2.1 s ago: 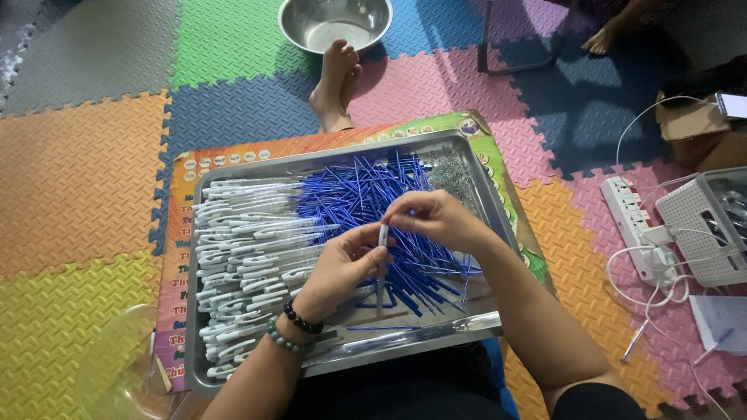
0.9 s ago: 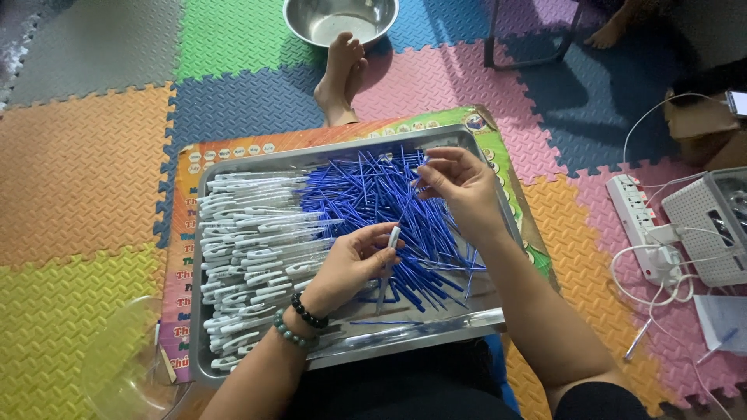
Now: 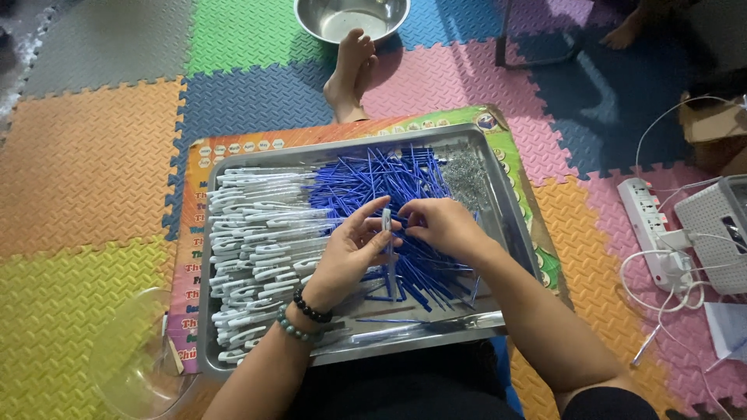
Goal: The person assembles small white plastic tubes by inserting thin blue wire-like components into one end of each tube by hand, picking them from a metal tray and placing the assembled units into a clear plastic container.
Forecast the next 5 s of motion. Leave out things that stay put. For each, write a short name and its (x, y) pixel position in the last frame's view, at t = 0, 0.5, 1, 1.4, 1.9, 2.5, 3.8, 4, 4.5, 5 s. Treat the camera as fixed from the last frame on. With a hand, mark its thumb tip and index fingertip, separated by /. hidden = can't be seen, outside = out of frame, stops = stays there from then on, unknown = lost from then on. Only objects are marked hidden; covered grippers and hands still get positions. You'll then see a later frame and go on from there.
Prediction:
white and clear plastic tube: (388, 237) (387, 235) (397, 248) (396, 250) (396, 247) (396, 252) (399, 255) (399, 256) (401, 247) (141, 241)
blue plastic rod: (404, 222) (415, 199) (407, 210) (404, 217) (403, 214) (402, 219) hidden hidden hidden hidden
left hand: (391, 235)/(386, 195) (390, 234)/(386, 200) (404, 248)/(406, 220) (404, 248)/(406, 225) (403, 243)/(405, 222) (400, 243)/(409, 224) (403, 244)/(411, 228) (403, 244)/(411, 228) (402, 247)/(412, 226) (168, 264)/(137, 232)
right hand: (409, 232)/(405, 219) (413, 190)/(413, 177) (411, 190)/(415, 179) (404, 204)/(407, 190) (402, 204)/(402, 203) (399, 212)/(399, 213) (399, 217)/(400, 219) (400, 216)/(398, 216) (404, 203)/(400, 203) (444, 175)/(444, 168)

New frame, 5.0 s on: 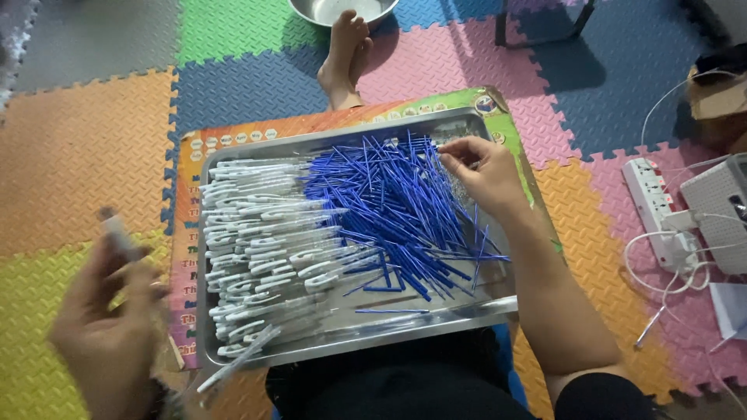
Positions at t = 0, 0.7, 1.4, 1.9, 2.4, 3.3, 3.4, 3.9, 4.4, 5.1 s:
white and clear plastic tube: (126, 243) (141, 317) (169, 321) hidden hidden hidden hidden hidden hidden hidden
white and clear plastic tube: (239, 359) (244, 374) hidden hidden (80, 338) (341, 169) (368, 164) (391, 198) (393, 202) (380, 199)
left hand: (154, 265)/(119, 234) (145, 320)/(142, 313) (235, 381)/(230, 350) (236, 374)/(232, 369) (155, 362)/(153, 344) (334, 204)/(339, 176) (370, 206)/(367, 171) (393, 225)/(392, 190) (392, 228)/(393, 192) (380, 215)/(385, 192)
right hand: (438, 161)/(438, 154) (427, 177)/(431, 173) (431, 178)/(434, 172) (468, 165)/(471, 161) (470, 167)/(471, 164) (440, 165)/(436, 151) (426, 161)/(423, 145) (397, 163)/(400, 148) (399, 169)/(399, 161) (423, 175)/(437, 178)

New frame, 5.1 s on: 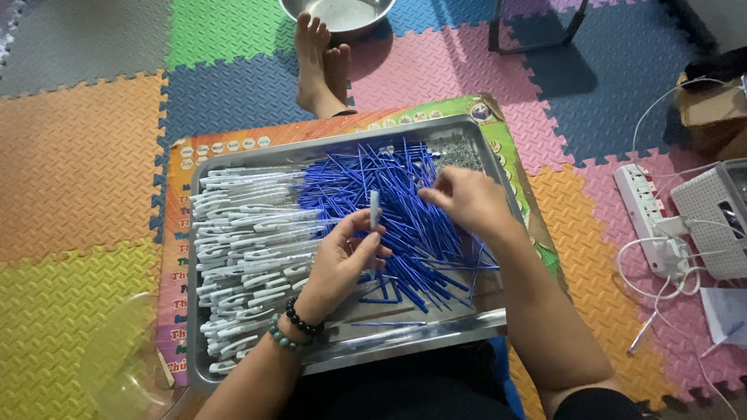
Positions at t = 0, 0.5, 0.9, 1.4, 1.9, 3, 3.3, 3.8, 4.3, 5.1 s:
white and clear plastic tube: (375, 222) (381, 231) (384, 235) (392, 240) (394, 241) (375, 233) (380, 235) (386, 250) (388, 244) (389, 242)
thin blue refill: hidden hidden (421, 197) (423, 175) (412, 194) hidden hidden hidden hidden hidden
blue plastic rod: hidden hidden hidden hidden hidden (409, 196) (391, 202) (397, 221) (399, 207) (399, 205)
left hand: (375, 238)/(379, 213) (382, 245)/(388, 221) (386, 249)/(391, 222) (393, 258)/(399, 226) (394, 261)/(401, 228) (379, 244)/(373, 204) (382, 252)/(378, 208) (384, 268)/(393, 217) (388, 263)/(394, 216) (391, 259)/(397, 222)
right hand: (419, 196)/(433, 199) (419, 214)/(427, 213) (423, 182)/(421, 187) (447, 150)/(444, 138) (418, 174)/(420, 153) (410, 194)/(407, 186) (397, 205)/(393, 194) (401, 217)/(397, 218) (398, 191)/(397, 181) (400, 190)/(394, 182)

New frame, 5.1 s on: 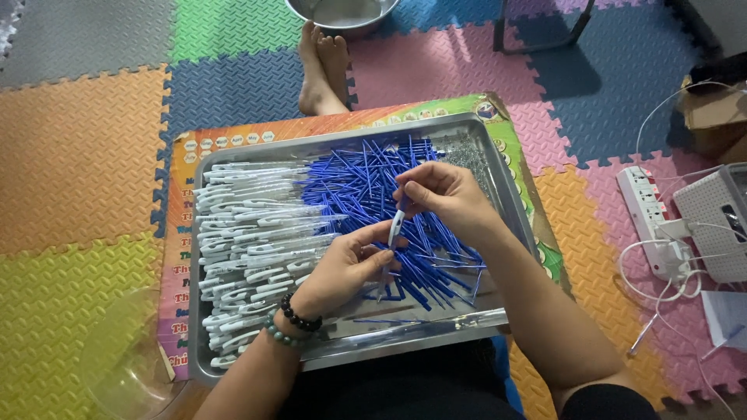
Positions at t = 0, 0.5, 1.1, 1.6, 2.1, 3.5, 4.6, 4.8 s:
blue plastic rod: (403, 202) (403, 198) (402, 201) (402, 205) (401, 200) (391, 211) (395, 202) hidden
left hand: (393, 256)/(400, 220) (391, 256)/(397, 216) (393, 260)/(396, 211) (396, 265)/(399, 211) (395, 263)/(397, 208) (401, 259)/(411, 232) (389, 247)/(397, 213) (389, 248)/(397, 214)
right hand: (405, 187)/(398, 179) (408, 185)/(395, 179) (406, 185)/(395, 171) (402, 186)/(398, 179) (402, 186)/(394, 180) (390, 199)/(381, 187) (394, 196)/(393, 195) (394, 197)/(396, 198)

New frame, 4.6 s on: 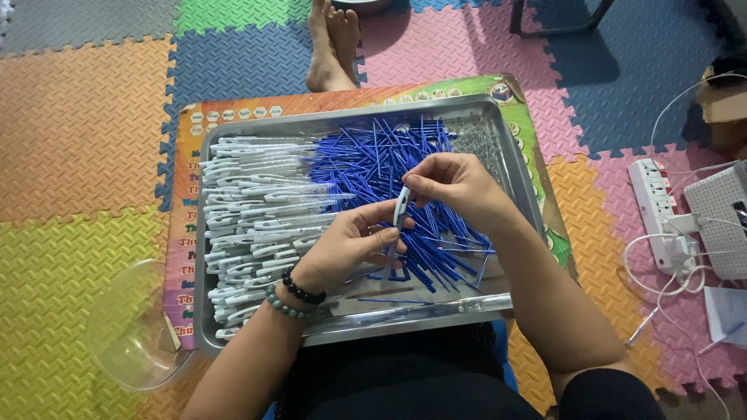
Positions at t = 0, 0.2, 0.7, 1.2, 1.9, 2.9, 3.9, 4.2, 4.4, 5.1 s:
white and clear plastic tube: hidden hidden hidden hidden hidden hidden (344, 197) (391, 218) (381, 206) (377, 206)
left hand: (400, 233)/(408, 198) (400, 233)/(408, 199) (401, 236)/(411, 206) (405, 241)/(413, 205) (406, 240)/(413, 204) (115, 314)/(92, 308) (337, 217)/(349, 185) (390, 224)/(398, 205) (383, 212)/(388, 195) (377, 207)/(386, 194)
right hand: (407, 181)/(406, 179) (407, 182)/(408, 182) (407, 181)/(405, 180) (408, 185)/(416, 190) (405, 185)/(417, 193) (470, 178)/(478, 183) (473, 175)/(468, 169) (454, 178)/(455, 173) (458, 173)/(458, 170) (438, 168)/(435, 165)

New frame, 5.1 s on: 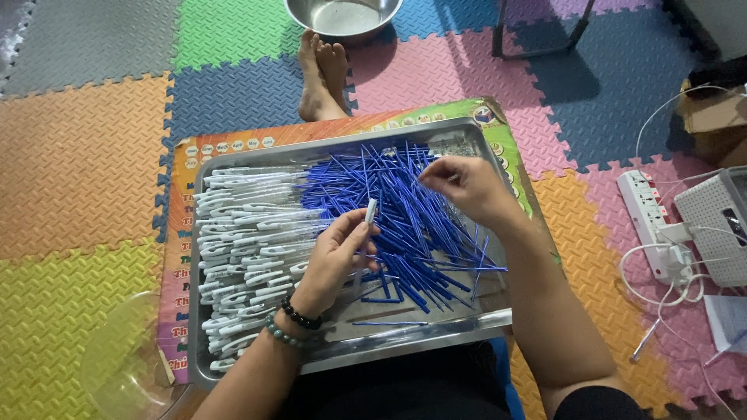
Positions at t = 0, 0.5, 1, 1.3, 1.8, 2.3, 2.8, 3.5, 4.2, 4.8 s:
white and clear plastic tube: (366, 224) (365, 225) (364, 222) (368, 226) (372, 223) (382, 229) (378, 228) (369, 231) (380, 235) (373, 236)
left hand: (366, 225)/(375, 212) (378, 225)/(380, 229) (377, 224)/(382, 229) (382, 229)/(386, 230) (373, 221)/(386, 220) (379, 230)/(393, 228) (372, 228)/(385, 221) (369, 226)/(378, 211) (377, 238)/(389, 224) (367, 228)/(376, 208)
right hand: (423, 185)/(421, 183) (383, 235)/(378, 215) (388, 230)/(384, 205) (426, 200)/(423, 183) (396, 193)/(395, 190) (396, 196)/(398, 192) (391, 202)/(385, 197) (401, 189)/(394, 185) (394, 215)/(391, 214) (397, 200)/(393, 184)

